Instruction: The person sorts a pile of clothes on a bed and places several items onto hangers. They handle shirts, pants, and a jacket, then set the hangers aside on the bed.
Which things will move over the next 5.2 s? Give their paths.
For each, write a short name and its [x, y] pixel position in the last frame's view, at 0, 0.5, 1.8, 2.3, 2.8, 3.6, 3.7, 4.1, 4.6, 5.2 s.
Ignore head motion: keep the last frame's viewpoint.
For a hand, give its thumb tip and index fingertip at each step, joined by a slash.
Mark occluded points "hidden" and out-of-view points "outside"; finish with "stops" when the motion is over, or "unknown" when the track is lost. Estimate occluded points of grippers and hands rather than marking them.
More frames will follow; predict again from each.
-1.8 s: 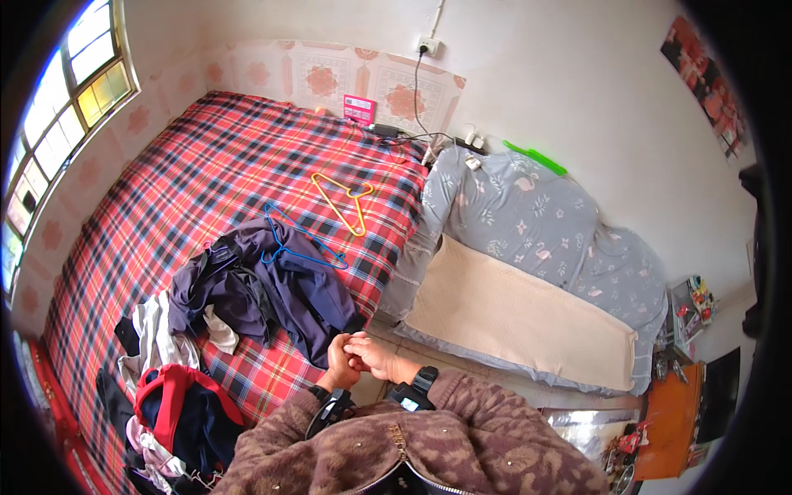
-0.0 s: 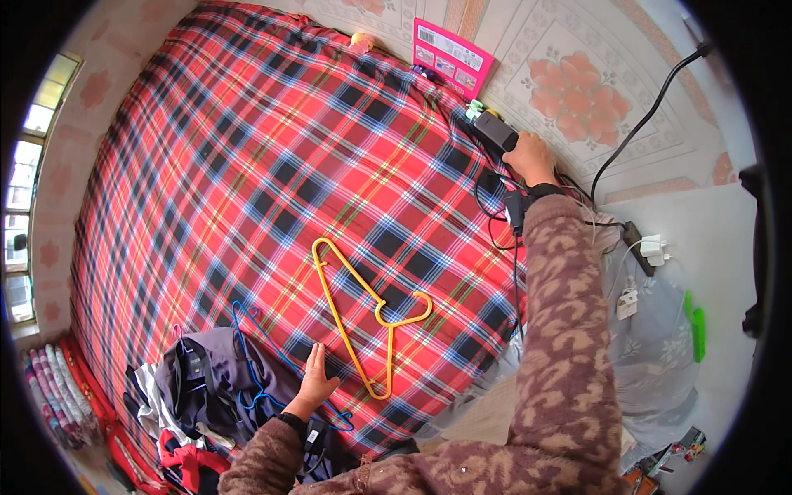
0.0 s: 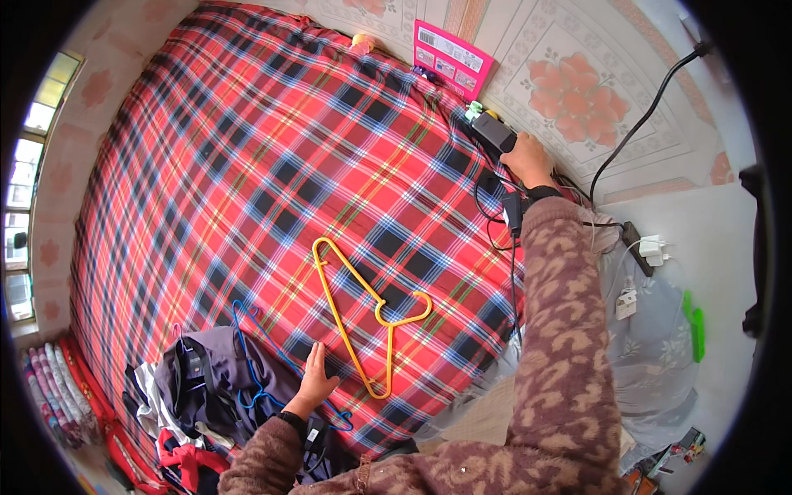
gray and black battery charger: [494, 130] [400, 214] [413, 209] [412, 200] [424, 166] [450, 127] stops
power strip with white plugs: [639, 249] [639, 249] [639, 249] [639, 249] [639, 249] [639, 249] [639, 249] [633, 236] stops
left hand: [337, 379]/[320, 343] [340, 372]/[321, 338] [335, 371]/[320, 337] [334, 371]/[318, 337] [329, 370]/[316, 335] [325, 370]/[313, 334] [325, 369]/[314, 333] [324, 363]/[312, 328] [322, 362]/[309, 326] [318, 357]/[311, 331]
right hand: [505, 155]/[520, 140] [428, 215]/[433, 191] [445, 222]/[440, 195] [445, 191]/[432, 172] [442, 186]/[452, 156] [468, 153]/[476, 141] [470, 156]/[482, 135] [653, 245]/[668, 234] [636, 253]/[648, 234] [646, 260]/[655, 248]

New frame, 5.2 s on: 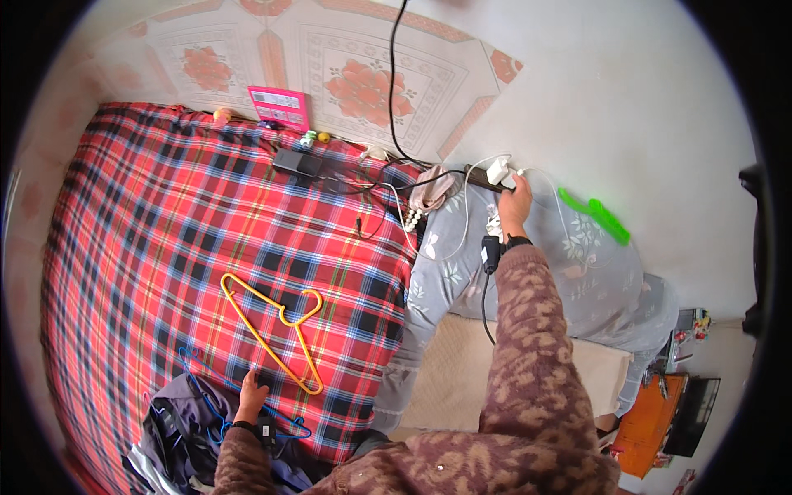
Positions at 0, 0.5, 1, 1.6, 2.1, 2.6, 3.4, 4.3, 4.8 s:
blue hanger: [231, 398] [231, 398] [231, 398] [231, 398] [231, 398] [235, 406] [201, 382] [167, 447] [167, 447]
purple jacket with black lining: [192, 427] [192, 427] [192, 427] [213, 456] [210, 487] [214, 485] [208, 458] [223, 455] [194, 459]
purple hanger: [168, 429] [168, 429] [168, 429] [168, 429] [168, 429] [168, 429] [168, 429] [204, 411] [191, 429]
left hand: [266, 388]/[253, 369] [275, 424]/[264, 410] [301, 481]/[295, 471] [298, 474]/[279, 466] outside outside [277, 491]/[260, 478] outside/[288, 486] unknown
right hand: [509, 191]/[515, 176] [315, 318]/[307, 306] [321, 364]/[319, 347] [302, 472]/[295, 465] outside [275, 420]/[265, 401] [228, 381]/[219, 363] [229, 419]/[227, 409] [227, 442]/[226, 434]

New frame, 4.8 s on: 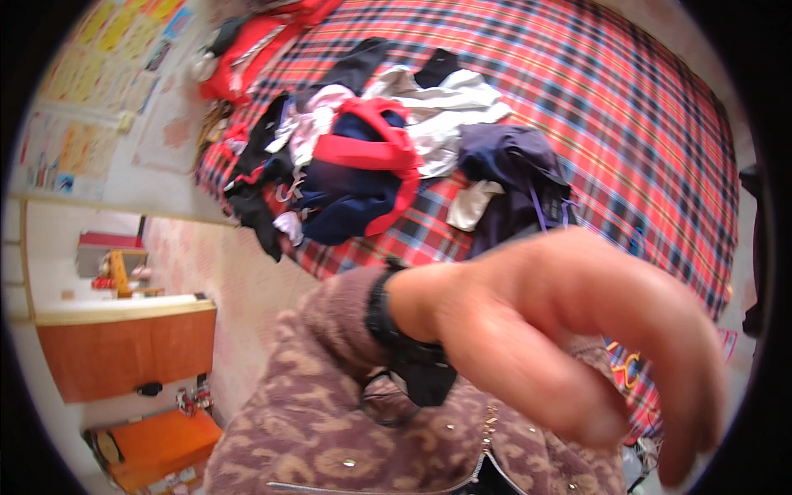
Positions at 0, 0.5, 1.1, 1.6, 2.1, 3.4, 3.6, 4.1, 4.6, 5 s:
purple jacket with black lining: [517, 186] [517, 186] [517, 186] [517, 186] [517, 186] [517, 186] [517, 186] [517, 186] [517, 186] [509, 241]
purple hanger: [551, 213] [534, 222] [538, 232] [534, 236] [535, 241] [548, 336] [555, 366] [586, 362] [629, 346] [628, 345]
right hand: [552, 270]/[556, 270] [520, 257]/[523, 264] [523, 273]/[525, 279] [520, 275]/[518, 280] [522, 279]/[522, 278] [531, 389]/[524, 386] [535, 408]/[533, 409] [555, 435]/[559, 433] [597, 357]/[606, 356] [539, 291]/[542, 293]

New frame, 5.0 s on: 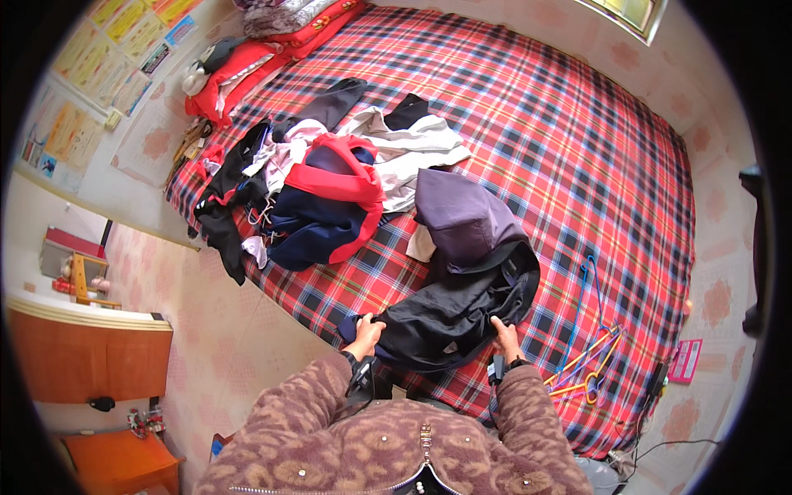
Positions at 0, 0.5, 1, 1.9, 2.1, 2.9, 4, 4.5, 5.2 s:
purple jacket with black lining: [464, 272] [458, 267] [548, 160] [522, 244] stops
red and navy jacket: [328, 200] [328, 200] [328, 200] [328, 200] [336, 194] [355, 200] [519, 143] [511, 181] [511, 181]
left hand: [383, 323]/[369, 313] [393, 324]/[397, 316] [397, 310]/[405, 311] [337, 239]/[338, 233] [320, 203]/[310, 191] [339, 221]/[346, 205] [341, 274]/[354, 270] [345, 233]/[348, 232] [356, 173]/[357, 171]
right hand: [493, 318]/[496, 321] [480, 291]/[481, 289] [621, 93]/[632, 100] [463, 307]/[465, 304] [417, 299]/[420, 296] [368, 266]/[374, 267] [557, 103]/[558, 91] [435, 262]/[437, 257] [428, 254]/[429, 253]

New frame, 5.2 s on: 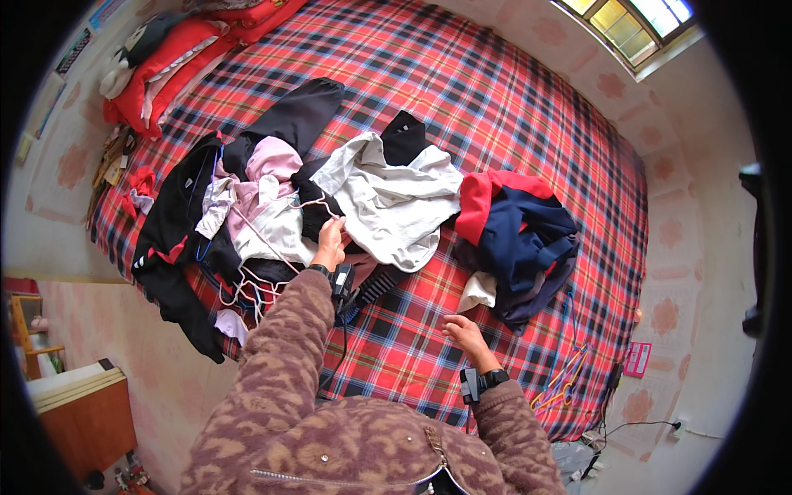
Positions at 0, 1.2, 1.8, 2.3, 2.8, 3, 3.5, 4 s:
light gray garment: [394, 198] [432, 466] [379, 434] [352, 456] [351, 483] [351, 475] [359, 445] [368, 463]
pale pink hanger: [324, 208] [445, 373] [427, 398] [365, 423] [354, 429] [354, 418] [345, 390] [356, 396]
left hand: [344, 218]/[343, 213] [384, 399]/[394, 378] [331, 381]/[340, 366] [331, 392]/[347, 375] [351, 418]/[373, 402] [347, 407]/[369, 398] [317, 395]/[338, 384] [319, 387]/[337, 383]
right hand: [447, 323]/[444, 318] [478, 336]/[487, 326] [498, 377]/[504, 369] [438, 409]/[441, 403] [403, 395]/[403, 389] [407, 388]/[404, 379] [453, 352]/[450, 342] [425, 362]/[427, 351]

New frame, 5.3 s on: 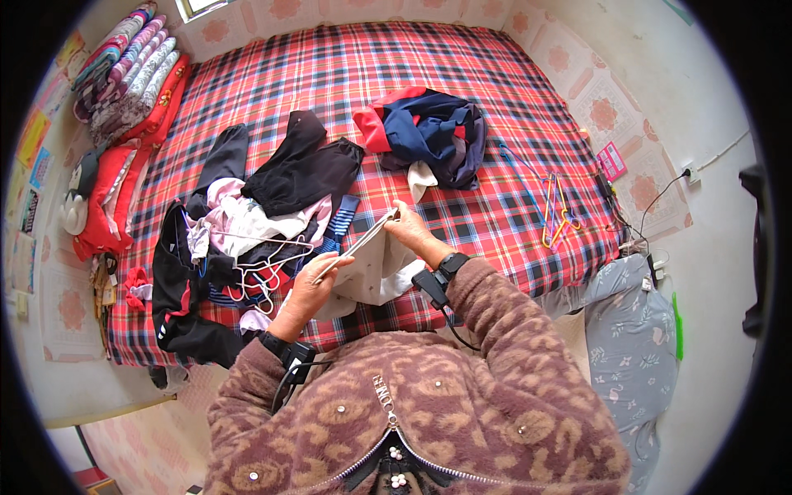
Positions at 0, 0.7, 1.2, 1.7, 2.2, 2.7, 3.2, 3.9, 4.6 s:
pale pink hanger: [361, 244] [351, 247] [356, 245] [350, 262] [337, 265] [347, 207] [395, 233] [541, 204] [515, 183]
left hand: [333, 269]/[348, 258] [337, 273]/[349, 257] [340, 280]/[350, 259] [334, 282]/[347, 270] [316, 277]/[330, 270] [304, 240]/[317, 228] [374, 247]/[384, 231] [389, 246]/[386, 237] [283, 269]/[276, 264]
right hand: [381, 227]/[395, 198] [363, 233]/[387, 190] [379, 213]/[389, 188] [391, 215]/[390, 208] [391, 226]/[384, 225] [389, 238]/[382, 236] [425, 239]/[422, 233] [542, 223]/[543, 223] [403, 226]/[396, 217]

